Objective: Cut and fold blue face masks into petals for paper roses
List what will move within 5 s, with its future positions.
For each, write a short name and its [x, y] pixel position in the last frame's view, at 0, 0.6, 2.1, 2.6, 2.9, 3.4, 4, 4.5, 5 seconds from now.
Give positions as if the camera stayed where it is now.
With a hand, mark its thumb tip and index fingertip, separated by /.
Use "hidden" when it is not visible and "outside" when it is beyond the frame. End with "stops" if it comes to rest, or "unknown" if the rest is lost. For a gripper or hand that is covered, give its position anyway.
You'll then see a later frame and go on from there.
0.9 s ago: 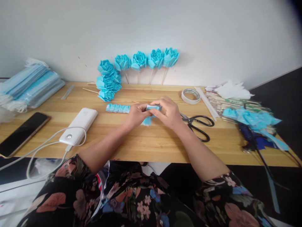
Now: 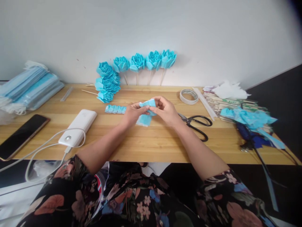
left hand: [151, 106]/[149, 108] [150, 103]/[151, 104] [146, 99]/[144, 101] [147, 100]/[146, 102] [146, 99]/[145, 100] [151, 103]/[150, 103] stops
right hand: [149, 108]/[151, 101] [154, 103]/[151, 96] [147, 111]/[149, 113] [149, 111]/[152, 113] [153, 109]/[149, 108] [149, 103]/[156, 108] [154, 100]/[157, 109] stops

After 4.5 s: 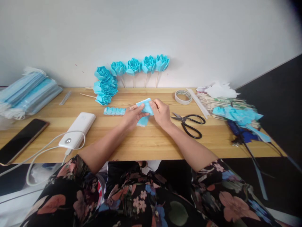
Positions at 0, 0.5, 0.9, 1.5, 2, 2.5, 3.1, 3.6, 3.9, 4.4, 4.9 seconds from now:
folded blue mask piece: [145, 107] [146, 107] [146, 107] [147, 110] [146, 110] [141, 104] [137, 101] [132, 99] [132, 99] [132, 99] [136, 101]
black-handled scissors: [186, 122] [186, 122] [186, 122] [186, 122] [186, 122] [186, 123] [179, 113] [159, 112] [157, 115] stops
left hand: [147, 103]/[147, 106] [148, 105]/[148, 105] [148, 106]/[148, 105] [150, 108]/[148, 107] [149, 108]/[146, 107] [143, 103]/[141, 103] [136, 100]/[134, 100] [131, 99]/[130, 98] [130, 99]/[129, 98] [131, 99]/[130, 98] [136, 101]/[135, 100]
right hand: [150, 102]/[152, 108] [150, 101]/[153, 109] [151, 101]/[152, 108] [149, 103]/[153, 109] [157, 96]/[154, 104] [191, 123]/[188, 119] [172, 116]/[168, 109] [160, 105]/[148, 111] [158, 109]/[147, 116] stops

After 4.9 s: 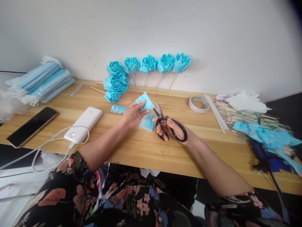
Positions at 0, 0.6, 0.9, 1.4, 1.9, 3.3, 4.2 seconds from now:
folded blue mask piece: [146, 102] [148, 104] [148, 104] [148, 102] [148, 103] [152, 108] [152, 107]
left hand: [145, 102]/[145, 102] [149, 103]/[148, 104] [148, 103]/[147, 103] [149, 101]/[147, 102] [149, 101]/[147, 102] [156, 106]/[155, 108] [155, 106]/[154, 106]
right hand: [168, 118]/[153, 121] [168, 118]/[153, 122] [168, 114]/[154, 121] [168, 114]/[156, 122] [166, 114]/[155, 123] [173, 114]/[158, 121] [171, 114]/[154, 108]

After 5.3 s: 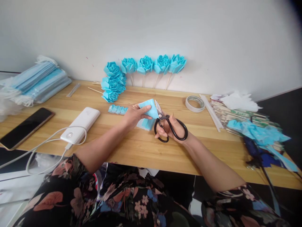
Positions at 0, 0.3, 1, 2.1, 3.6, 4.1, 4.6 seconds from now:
folded blue mask piece: [149, 108] [150, 110] [151, 109] [143, 104] [148, 128] [152, 127] [152, 127]
black-handled scissors: [166, 122] [166, 120] [167, 120] [183, 112] [160, 123] [164, 140] [156, 154]
left hand: [154, 106]/[154, 108] [155, 108]/[155, 109] [155, 107]/[154, 108] [148, 100]/[144, 105] [158, 111]/[151, 118] [166, 147]/[167, 137] [149, 153]/[154, 147]
right hand: [173, 112]/[157, 127] [173, 110]/[153, 114] [171, 111]/[153, 109] [206, 102]/[165, 102] [171, 123]/[160, 124] [172, 139]/[167, 143] [174, 146]/[165, 146]

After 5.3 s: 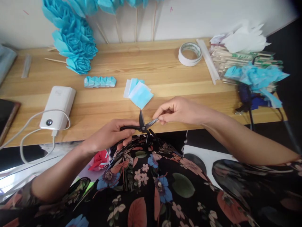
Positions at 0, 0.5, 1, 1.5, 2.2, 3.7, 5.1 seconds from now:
black-handled scissors: [144, 130] [144, 133] [140, 124] [140, 110] [140, 100] [135, 88] [131, 85]
left hand: [136, 131]/[143, 127] [138, 135]/[144, 132] [133, 125]/[140, 120] [131, 112]/[140, 109] [131, 103]/[140, 99] [128, 91]/[136, 87] [126, 87]/[133, 82]
right hand: [158, 122]/[155, 121] [157, 126]/[155, 126] [155, 114]/[150, 114] [155, 99]/[153, 101] [153, 90]/[153, 90] [139, 80]/[146, 80] [157, 47]/[159, 60]

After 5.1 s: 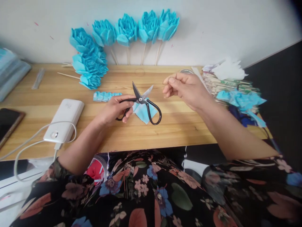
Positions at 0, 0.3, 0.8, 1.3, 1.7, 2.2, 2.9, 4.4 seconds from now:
black-handled scissors: [141, 103] [137, 99] [130, 86] [134, 90] [140, 87] [164, 99] [179, 99] [179, 99]
left hand: [135, 105]/[140, 100] [130, 95]/[138, 96] [135, 100]/[136, 86] [136, 102]/[137, 88] [134, 86]/[141, 82] [149, 94]/[149, 87] [134, 97]/[135, 95] unknown
right hand: [165, 76]/[165, 85] [167, 87]/[163, 94] [164, 154]/[162, 157] [168, 164]/[160, 156] [163, 116]/[160, 94] [163, 110]/[165, 85] [199, 85]/[181, 85] [183, 81]/[182, 81]

